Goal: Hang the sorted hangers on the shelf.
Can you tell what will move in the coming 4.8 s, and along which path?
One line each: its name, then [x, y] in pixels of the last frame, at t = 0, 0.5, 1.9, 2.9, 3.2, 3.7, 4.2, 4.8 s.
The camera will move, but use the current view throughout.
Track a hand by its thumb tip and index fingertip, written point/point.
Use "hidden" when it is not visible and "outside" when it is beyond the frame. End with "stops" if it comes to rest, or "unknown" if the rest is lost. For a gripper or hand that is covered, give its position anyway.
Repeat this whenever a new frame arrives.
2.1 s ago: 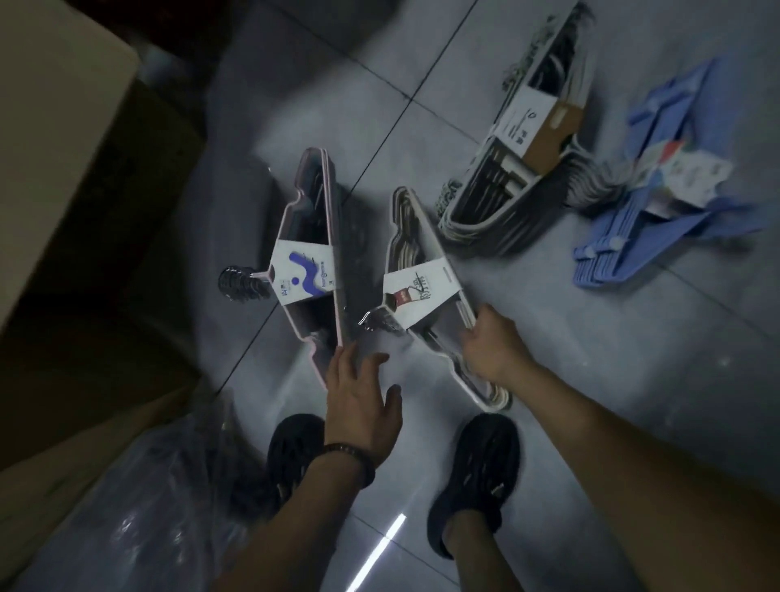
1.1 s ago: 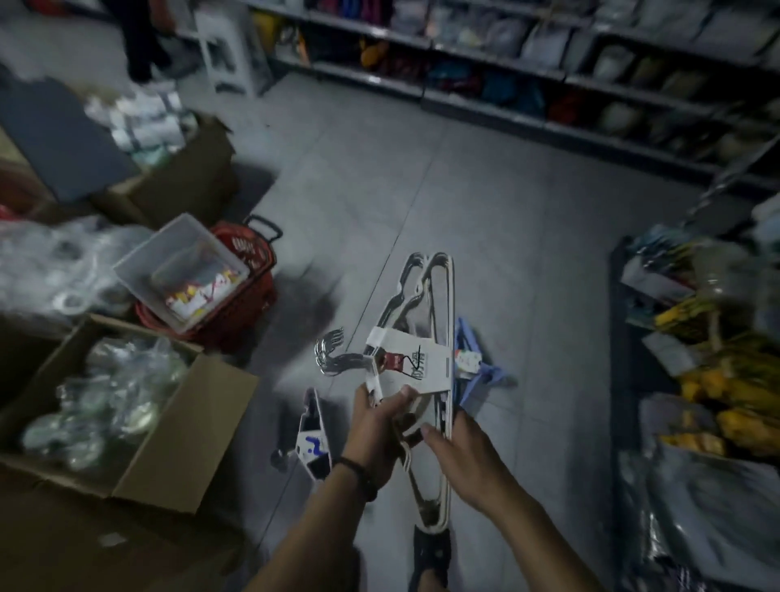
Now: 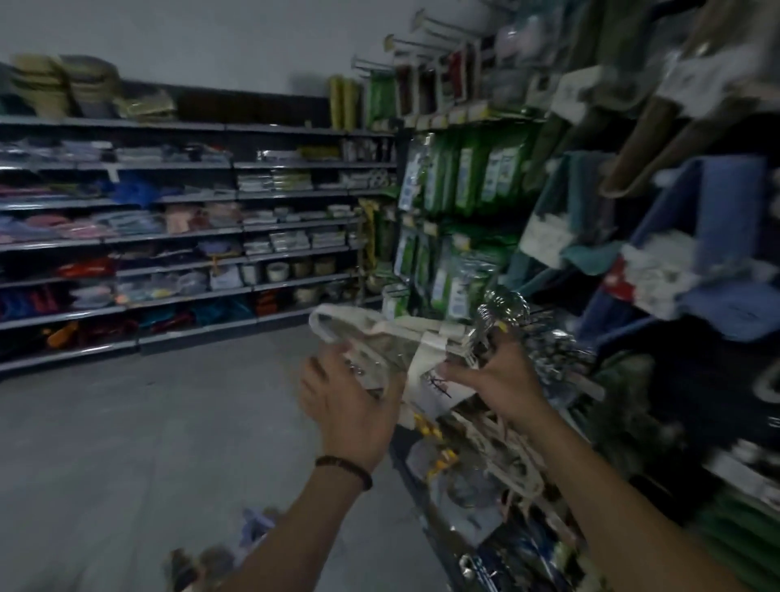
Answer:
beige hanger bundle: [436, 376] [597, 352] outside [761, 351] outside outside outside outside
left hand: [404, 375]/[353, 351] [573, 296]/[558, 311] outside/[744, 269] outside outside outside outside outside
right hand: [430, 366]/[464, 337] [620, 342]/[615, 352] outside outside outside outside outside outside

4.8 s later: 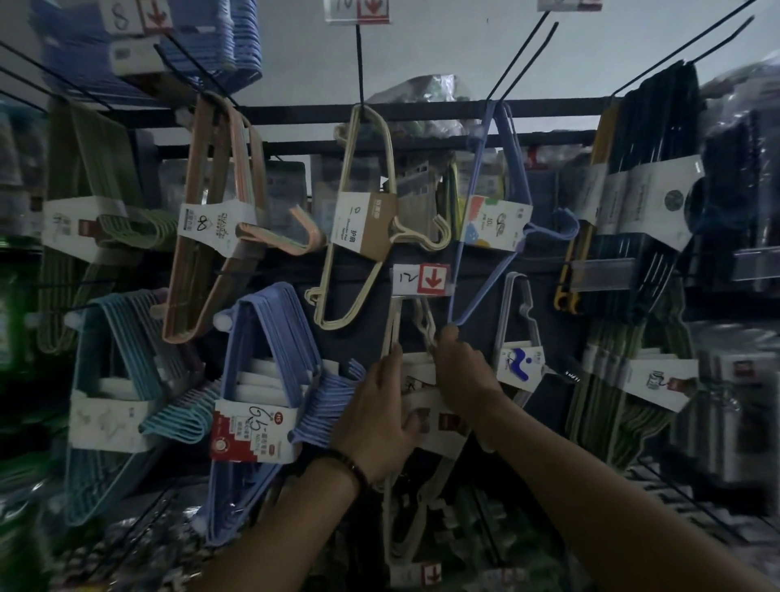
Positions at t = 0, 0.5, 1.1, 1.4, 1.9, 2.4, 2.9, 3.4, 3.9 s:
beige hanger bundle: [429, 421] [405, 387] stops
left hand: [422, 402]/[398, 339] [415, 417]/[406, 393] outside unknown
right hand: [441, 354]/[444, 349] [421, 343]/[437, 327] outside/[317, 588] outside unknown

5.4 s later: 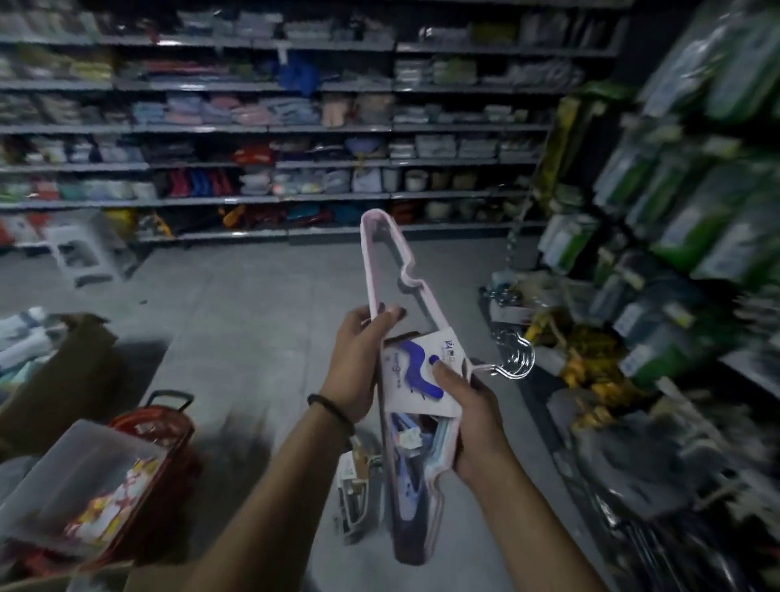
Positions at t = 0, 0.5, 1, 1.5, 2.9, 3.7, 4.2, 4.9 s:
pink hanger bundle with blue logo: [420, 376] outside outside hidden hidden hidden hidden hidden
left hand: [399, 314]/[391, 318] outside outside unknown
right hand: [425, 373]/[422, 367] outside outside unknown

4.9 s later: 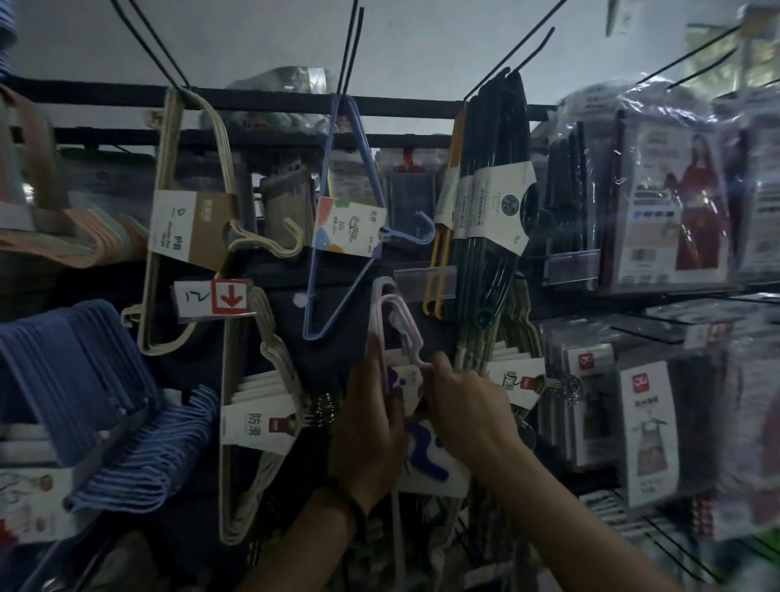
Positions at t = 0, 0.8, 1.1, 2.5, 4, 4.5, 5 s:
pink hanger bundle with blue logo: [427, 452] [412, 402] [412, 389] hidden hidden hidden hidden
left hand: [401, 382]/[375, 332] [395, 404]/[392, 346] [407, 419]/[395, 382] unknown
right hand: [434, 391]/[436, 372] [421, 364]/[424, 346] [416, 358]/[431, 335] unknown

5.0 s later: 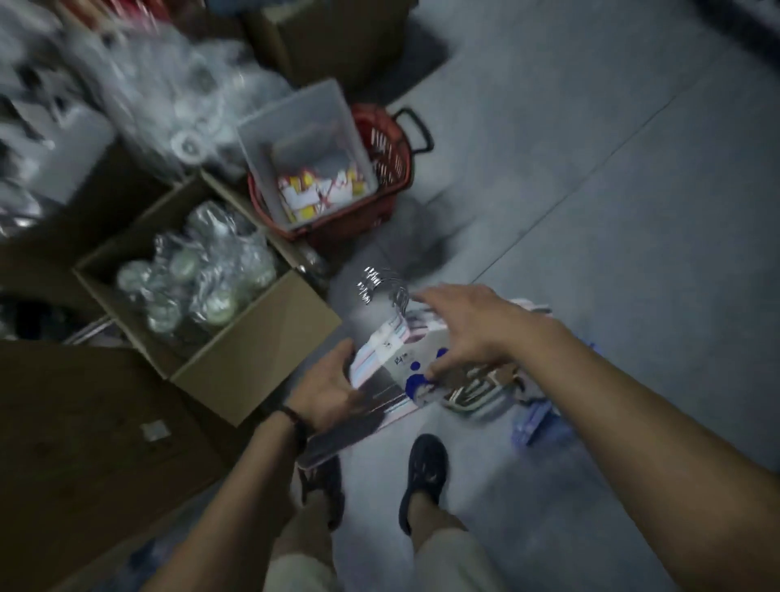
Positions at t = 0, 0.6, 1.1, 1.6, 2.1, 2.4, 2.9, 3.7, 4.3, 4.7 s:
pink hanger bundle with blue logo: [414, 364] outside hidden hidden hidden hidden hidden hidden hidden hidden
right hand: [420, 383]/[412, 297] outside unknown

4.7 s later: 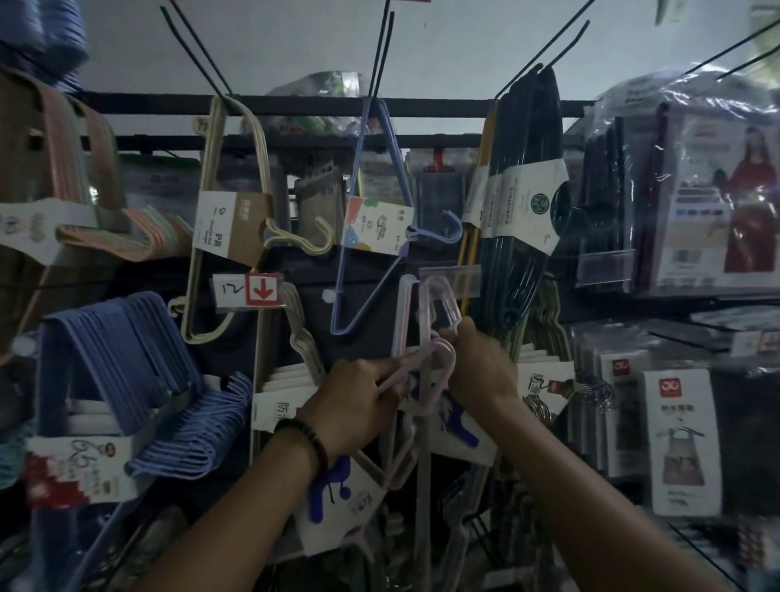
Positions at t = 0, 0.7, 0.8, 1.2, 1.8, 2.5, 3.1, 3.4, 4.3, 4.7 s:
pink hanger bundle with blue logo: [396, 458] [373, 485] [386, 483] [446, 473] [460, 448] [434, 415] hidden hidden hidden hidden
left hand: [407, 379]/[427, 355] [391, 364]/[405, 353] [394, 353]/[404, 342] [420, 364]/[403, 332] [439, 363]/[424, 299] [422, 459]/[419, 429] outside unknown
right hand: [444, 349]/[453, 341] [448, 336]/[450, 354] [438, 368]/[436, 375] [453, 400]/[458, 390] [471, 376]/[481, 362] [450, 361]/[465, 354] outside unknown

